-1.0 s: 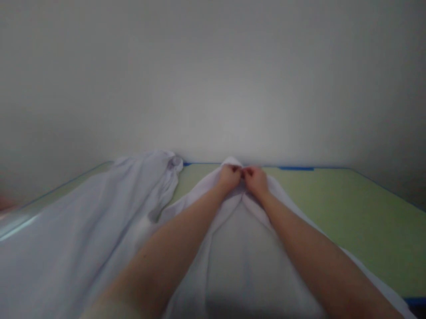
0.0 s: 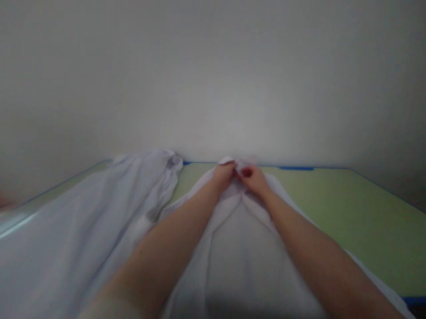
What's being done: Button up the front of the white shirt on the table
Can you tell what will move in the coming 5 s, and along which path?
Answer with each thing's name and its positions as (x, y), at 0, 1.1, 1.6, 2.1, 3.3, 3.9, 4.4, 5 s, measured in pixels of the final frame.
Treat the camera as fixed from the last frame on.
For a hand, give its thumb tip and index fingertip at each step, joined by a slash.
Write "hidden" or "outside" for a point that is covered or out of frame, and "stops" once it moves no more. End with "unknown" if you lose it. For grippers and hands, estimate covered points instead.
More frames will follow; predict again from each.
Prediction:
left hand: (238, 166)/(238, 165) (243, 184)/(241, 186) unknown

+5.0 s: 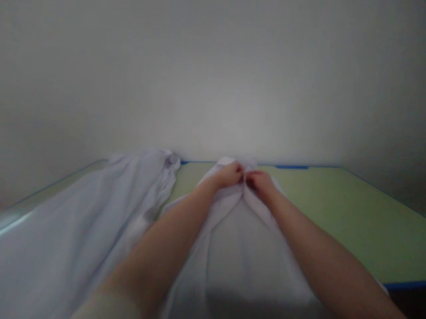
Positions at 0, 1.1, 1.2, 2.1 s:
right hand: (247, 177)/(244, 179) (248, 177)/(247, 178) (247, 176)/(247, 176) (246, 195)/(244, 194)

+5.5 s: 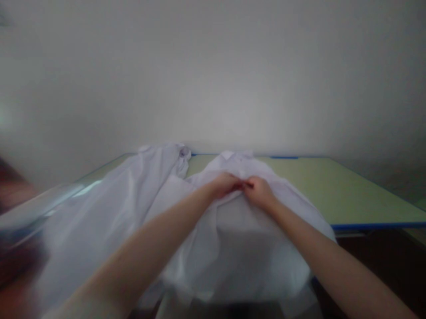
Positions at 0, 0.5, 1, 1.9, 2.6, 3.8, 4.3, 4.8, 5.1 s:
right hand: (244, 187)/(240, 185) (245, 182)/(243, 181) (246, 184)/(245, 185) (247, 183)/(244, 185) (244, 180)/(246, 183) (243, 189)/(244, 187) (270, 209)/(276, 207) (262, 207)/(267, 209) (263, 211)/(270, 212)

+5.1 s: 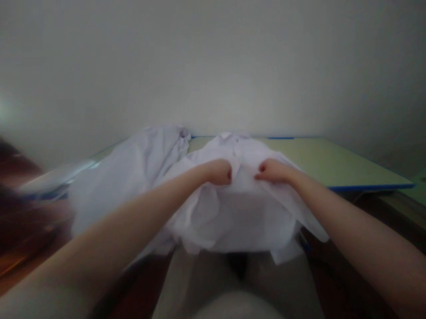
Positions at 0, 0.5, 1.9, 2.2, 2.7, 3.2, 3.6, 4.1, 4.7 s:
left hand: (230, 183)/(229, 184) (235, 180)/(233, 182) (238, 182)/(238, 184) (239, 182)/(239, 182) (240, 178)/(239, 181) (239, 172)/(238, 177) (229, 184)/(228, 187) (227, 203)/(231, 203) (232, 192)/(231, 193)
right hand: (256, 178)/(263, 179) (249, 175)/(251, 177) (243, 182)/(240, 183) (245, 180)/(242, 180) (243, 177)/(243, 180) (245, 175)/(246, 176) (246, 169)/(248, 170) (248, 165)/(250, 167) (249, 161)/(252, 163)

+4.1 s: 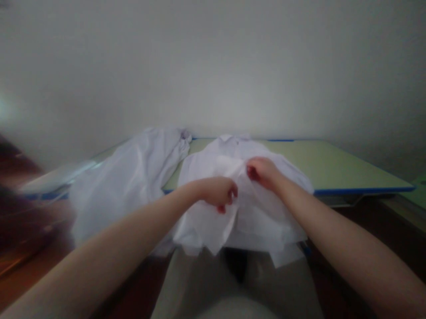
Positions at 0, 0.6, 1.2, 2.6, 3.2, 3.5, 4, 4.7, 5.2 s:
left hand: (227, 204)/(232, 204) (232, 193)/(231, 194) (235, 179)/(238, 177) (232, 181)/(230, 184) (243, 188)/(240, 191) (244, 191)/(244, 196) (242, 196)/(242, 201) stops
right hand: (248, 166)/(250, 168) (249, 162)/(252, 164) (243, 157)/(243, 158) (236, 182)/(243, 185) (258, 182)/(264, 189) (258, 183)/(257, 186) (254, 193)/(255, 198) (249, 197)/(246, 200) (248, 198)/(244, 200)

